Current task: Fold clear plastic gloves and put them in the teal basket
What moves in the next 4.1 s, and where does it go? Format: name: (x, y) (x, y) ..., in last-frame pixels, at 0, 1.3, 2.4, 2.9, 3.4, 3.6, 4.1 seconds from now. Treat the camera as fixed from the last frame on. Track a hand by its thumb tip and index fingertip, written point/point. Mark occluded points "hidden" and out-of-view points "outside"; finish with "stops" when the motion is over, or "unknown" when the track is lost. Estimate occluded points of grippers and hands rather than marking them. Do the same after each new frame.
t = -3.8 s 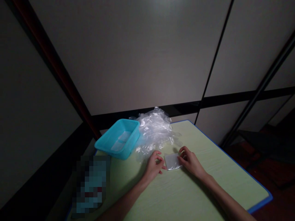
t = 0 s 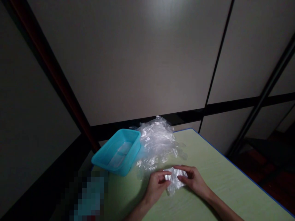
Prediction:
small folded clear plastic glove: (175, 180) (174, 175) (173, 178) (174, 177) (147, 140) (127, 138) (123, 152)
left hand: (174, 182)/(172, 174) (173, 181)/(167, 162) (169, 175)/(162, 159) (167, 175)/(163, 161) (132, 177)/(139, 171) (124, 171)/(130, 162) (123, 171)/(130, 165)
right hand: (177, 177)/(173, 168) (178, 177)/(173, 165) (179, 178)/(174, 160) (178, 178)/(173, 169) (150, 139)/(148, 136) (131, 134)/(126, 132) (125, 145)/(117, 149)

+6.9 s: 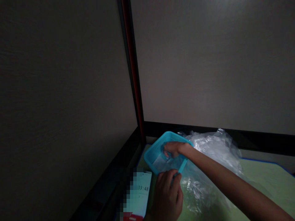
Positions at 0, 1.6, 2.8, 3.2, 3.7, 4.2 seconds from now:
clear plastic glove: hidden hidden hidden (219, 175) (228, 213) (221, 219)
left hand: (176, 185)/(183, 177) (176, 186)/(183, 178) (176, 182)/(183, 175) outside (210, 215)/(204, 197) outside/(208, 206)
right hand: (168, 160)/(166, 157) (162, 154)/(161, 150) (212, 155)/(211, 154) (220, 173)/(216, 173) outside outside/(218, 200)

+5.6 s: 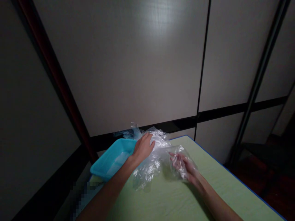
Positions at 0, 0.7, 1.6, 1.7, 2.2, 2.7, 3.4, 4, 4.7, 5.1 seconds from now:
clear plastic glove: hidden (175, 186) (183, 196) (182, 197) (182, 212) (182, 214) (183, 216) (185, 218) (187, 216) (184, 218)
left hand: (154, 142)/(154, 138) (154, 183)/(152, 168) (157, 195)/(164, 184) (162, 203)/(171, 193) outside/(180, 220) outside/(182, 218) outside/(175, 199) outside/(171, 201) (174, 212)/(169, 187) (165, 220)/(164, 191)

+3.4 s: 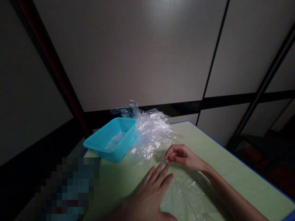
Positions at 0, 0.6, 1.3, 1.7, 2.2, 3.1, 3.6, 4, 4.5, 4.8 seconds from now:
clear plastic glove: (183, 192) (185, 194) (187, 193) (183, 194) (180, 186) (182, 188) (185, 191) (182, 193) (178, 190) (179, 191)
left hand: outside/(175, 177) outside/(170, 178) (174, 188)/(168, 165) (163, 196)/(163, 169) (161, 200)/(162, 169) (165, 199)/(158, 170) (178, 183)/(170, 160) (155, 189)/(154, 167) (145, 169)/(146, 170) (145, 169)/(147, 172)
right hand: (168, 158)/(167, 157) (170, 171)/(163, 155) (169, 166)/(162, 154) (171, 166)/(164, 152) (176, 157)/(171, 147) (172, 162)/(165, 150) (172, 161)/(166, 150) (173, 161)/(166, 149) (174, 151)/(173, 149) (176, 150)/(175, 152)

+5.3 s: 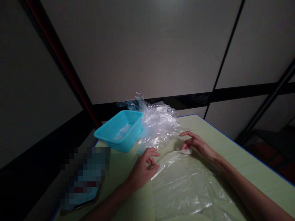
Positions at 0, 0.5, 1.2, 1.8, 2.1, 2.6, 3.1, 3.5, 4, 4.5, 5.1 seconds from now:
clear plastic glove: (186, 185) (187, 186) (188, 185) (181, 180) (179, 179) (181, 177) (184, 180) (182, 179) (196, 179) (192, 178) (190, 175)
left hand: (157, 166)/(159, 156) (163, 168)/(169, 159) (188, 184)/(182, 158) (160, 183)/(159, 159) (157, 176)/(153, 153) (159, 172)/(155, 148) (184, 174)/(176, 154) (172, 183)/(167, 157) (190, 210)/(193, 174) outside/(200, 190) outside/(209, 203)
right hand: (188, 141)/(181, 138) (184, 149)/(184, 153) (185, 174)/(179, 155) (183, 174)/(178, 154) (181, 170)/(177, 151) (181, 167)/(177, 148) (180, 172)/(176, 153) (180, 171)/(176, 153) outside/(215, 199) (233, 210)/(233, 219) (208, 163)/(204, 160)

